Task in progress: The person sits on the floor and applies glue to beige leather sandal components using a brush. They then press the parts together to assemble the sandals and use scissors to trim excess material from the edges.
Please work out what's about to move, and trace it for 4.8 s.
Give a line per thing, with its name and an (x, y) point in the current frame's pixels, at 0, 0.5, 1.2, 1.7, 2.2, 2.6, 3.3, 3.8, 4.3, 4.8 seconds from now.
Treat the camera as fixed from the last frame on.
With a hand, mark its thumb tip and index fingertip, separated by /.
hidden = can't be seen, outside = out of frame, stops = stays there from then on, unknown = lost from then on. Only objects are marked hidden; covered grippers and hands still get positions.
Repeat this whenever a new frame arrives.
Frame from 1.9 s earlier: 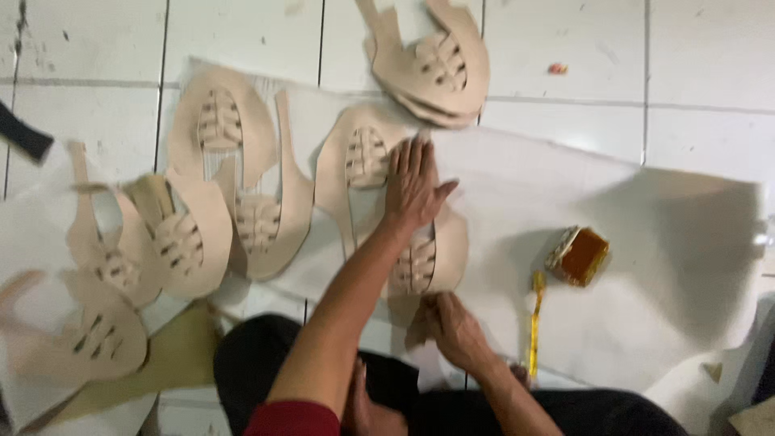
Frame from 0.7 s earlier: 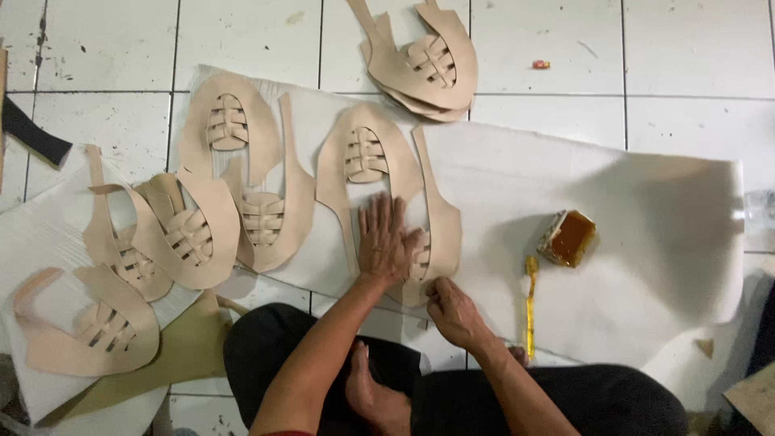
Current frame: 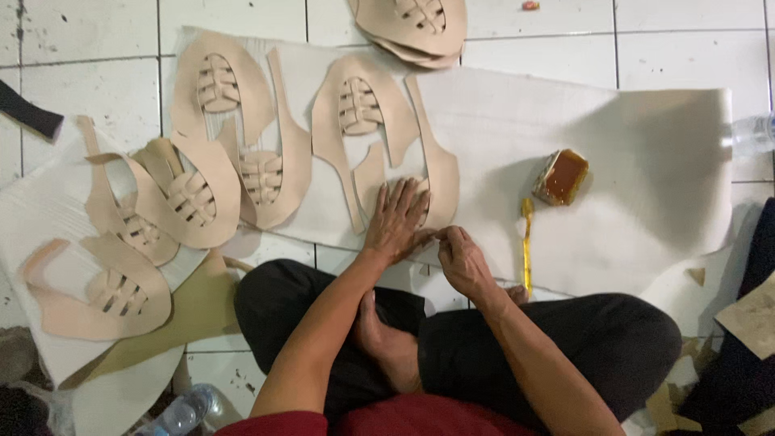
left hand: (429, 232)/(431, 195) (417, 243)/(402, 196) (385, 224)/(368, 192) (281, 207)/(263, 206) (295, 215)/(271, 203) (304, 215)/(279, 199) (302, 223)/(276, 217) (301, 223)/(281, 220) (299, 224)/(281, 217) (299, 232)/(287, 217)
right hand: (443, 250)/(438, 242) (412, 245)/(426, 217) (432, 220)/(441, 195) (446, 254)/(456, 234) (560, 311)/(568, 294) (639, 410)/(669, 395) (619, 415)/(610, 421) unknown

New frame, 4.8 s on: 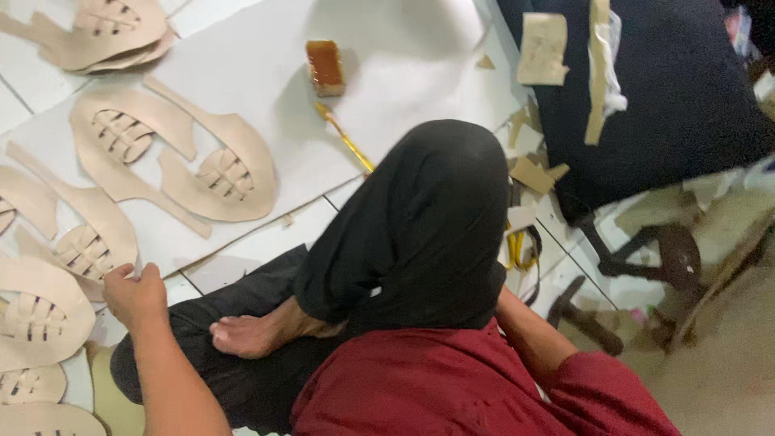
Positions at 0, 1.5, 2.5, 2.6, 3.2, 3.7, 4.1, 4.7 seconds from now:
yellow-handled scissors: (521, 246) (406, 203) (124, 299) (133, 296) (125, 280) (95, 263) (102, 249) (73, 235)
small white sheet section with two glued uppers: (42, 230) (42, 231) (48, 230) (47, 229) (42, 236) (25, 240) stops
left hand: (150, 277)/(131, 274) (100, 284)/(117, 285) (110, 267)/(120, 272) (107, 268)/(119, 272) (91, 272)/(103, 277) (55, 279)/(70, 285) stops
right hand: (465, 250)/(481, 242) (385, 218)/(383, 235) (121, 278)/(133, 324) (127, 281)/(146, 315) (118, 267)/(139, 297) (85, 254)/(113, 284) (94, 249)/(116, 275) (62, 232)/(86, 266)

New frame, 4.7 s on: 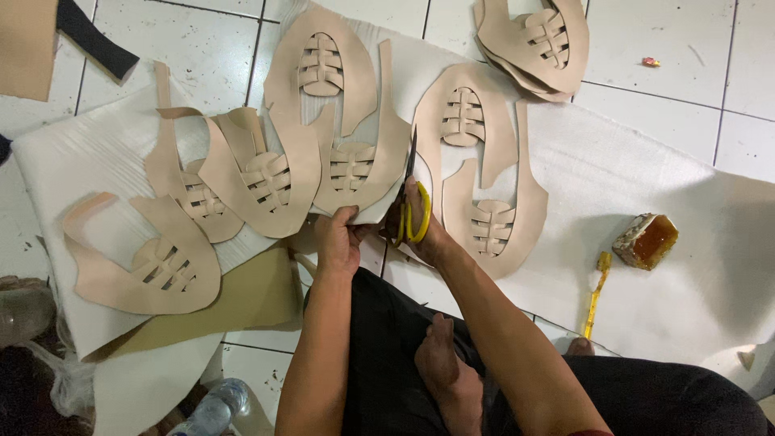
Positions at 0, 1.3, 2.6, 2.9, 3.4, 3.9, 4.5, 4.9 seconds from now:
yellow-handled scissors: (411, 190) (419, 148) (456, 129) (457, 164) (541, 184) (521, 219) (535, 278) (537, 273)
small white sheet section with two glued uppers: (339, 120) (343, 119) (366, 124) (374, 120) (431, 155) (419, 170) (412, 170) (413, 167)
left hand: (358, 205)/(349, 202) (356, 210)/(347, 203) (365, 200)/(364, 199) (400, 201)/(395, 200) (369, 207)/(370, 205) (373, 232)/(370, 224) (380, 222)/(358, 209) (378, 238)/(353, 216)
right hand: (409, 182)/(378, 206) (416, 136)/(391, 153) (444, 140)/(440, 154) (418, 186)/(440, 190) (502, 222)/(532, 212) (495, 246)/(520, 241) (533, 306)/(543, 293) (531, 296)/(544, 290)

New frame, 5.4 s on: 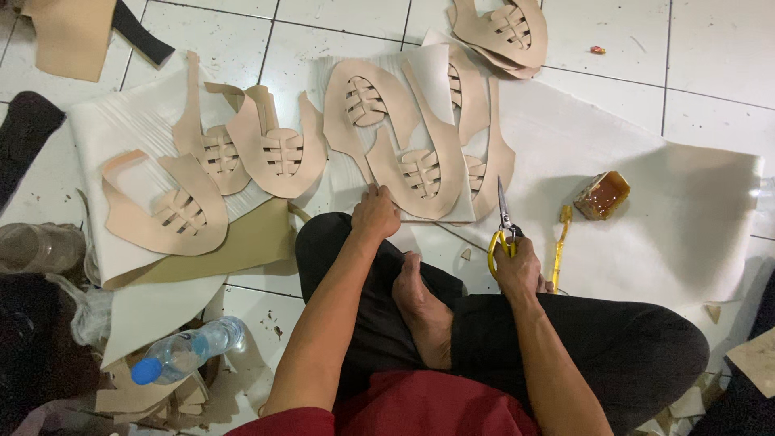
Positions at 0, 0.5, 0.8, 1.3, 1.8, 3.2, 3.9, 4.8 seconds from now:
yellow-handled scissors: (504, 230) (505, 228) (506, 227) (507, 225) (487, 208) (514, 231) (719, 341) hidden
long white sheet with glued uppers: (563, 183) (563, 183) (563, 183) (563, 183) (563, 183) (563, 183) (543, 182) (487, 159)
small white sheet section with two glued uppers: (395, 138) (395, 138) (395, 138) (395, 135) (395, 135) (300, 77) stops
left hand: (398, 214)/(385, 201) (368, 188)/(365, 183) (341, 177)/(334, 170) (358, 161)/(344, 167) (366, 174)/(350, 164) (386, 182)/(356, 168) (371, 164)/(365, 163) (299, 163)/(288, 154)
right hand: (498, 252)/(510, 248) (500, 247)/(512, 245) (501, 246)/(512, 244) (498, 244)/(512, 244) (478, 220)/(493, 222) (502, 240)/(509, 249) (731, 328)/(724, 341) (652, 394)/(661, 391)

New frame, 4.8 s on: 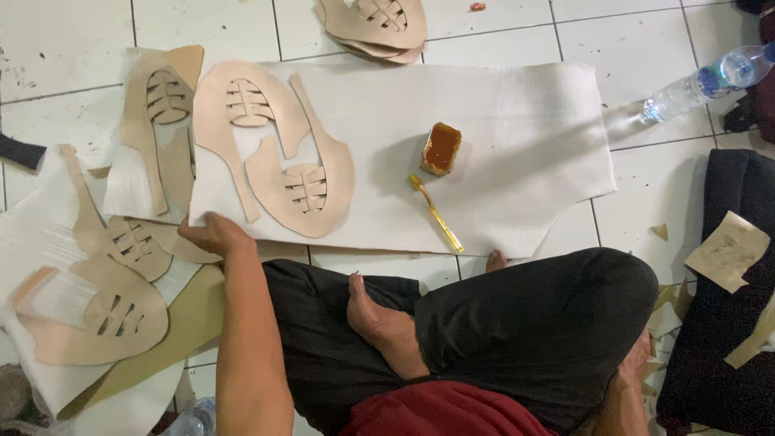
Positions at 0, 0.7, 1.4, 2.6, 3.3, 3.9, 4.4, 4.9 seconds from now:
yellow-handled scissors: hidden (664, 300) (651, 262) (626, 247) stops
yellow glue brush: (435, 212) (435, 212) (435, 212) (435, 212) (406, 183) (397, 110) (451, 108) (522, 125)
small container of amber glue: (441, 149) (441, 149) (441, 149) (441, 149) (441, 149) (408, 138) (467, 145) (527, 157)
long white sheet with glued uppers: (400, 155) (412, 152) (416, 159) (390, 158) (388, 154) (392, 154) (393, 155) (398, 159)
left hand: (209, 226)/(194, 221) (252, 211)/(219, 208) (259, 222)/(230, 221) (242, 229)/(200, 224) (269, 214)/(242, 204) (275, 214)/(251, 205) stops
right hand: (627, 322)/(634, 315) (658, 320)/(648, 322) (674, 294)/(685, 283) (534, 234)/(535, 226) (434, 216)/(447, 211) (413, 188)/(437, 119) (465, 177)/(494, 117) (506, 177)/(569, 129)

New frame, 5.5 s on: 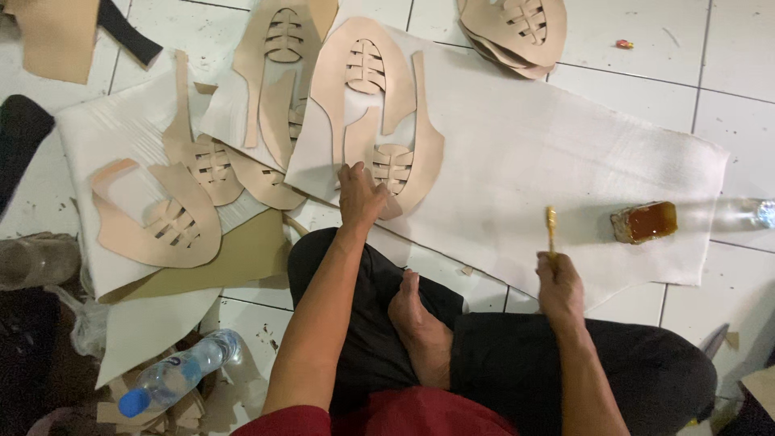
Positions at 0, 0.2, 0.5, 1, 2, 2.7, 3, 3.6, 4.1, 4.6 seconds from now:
yellow glue brush: (551, 242) (542, 236) (557, 235) (553, 228) (546, 223) (550, 224) (550, 221) (598, 224) (593, 226) (686, 253)
beige leather sandal upper: (269, 185) (269, 185) (269, 185) (269, 185) (269, 185) (251, 171) (213, 159) (479, 197) (484, 198) (487, 205)
left hand: (383, 191)/(362, 169) (385, 189)/(363, 168) (350, 181)/(336, 165) (312, 178)/(301, 170) (240, 198)/(220, 200) (254, 173)/(249, 178) (213, 166)/(205, 162) (446, 219)/(436, 200) (453, 218)/(437, 185) (448, 224)/(442, 195)
right hand: (543, 263)/(543, 263) (537, 258)/(535, 260) (548, 258)/(551, 254) (548, 252)/(550, 254) (543, 251)/(539, 257) (547, 252)/(543, 256) (545, 249)/(542, 257) (589, 255)/(575, 253) (589, 256)/(574, 255) (684, 286)/(685, 286)

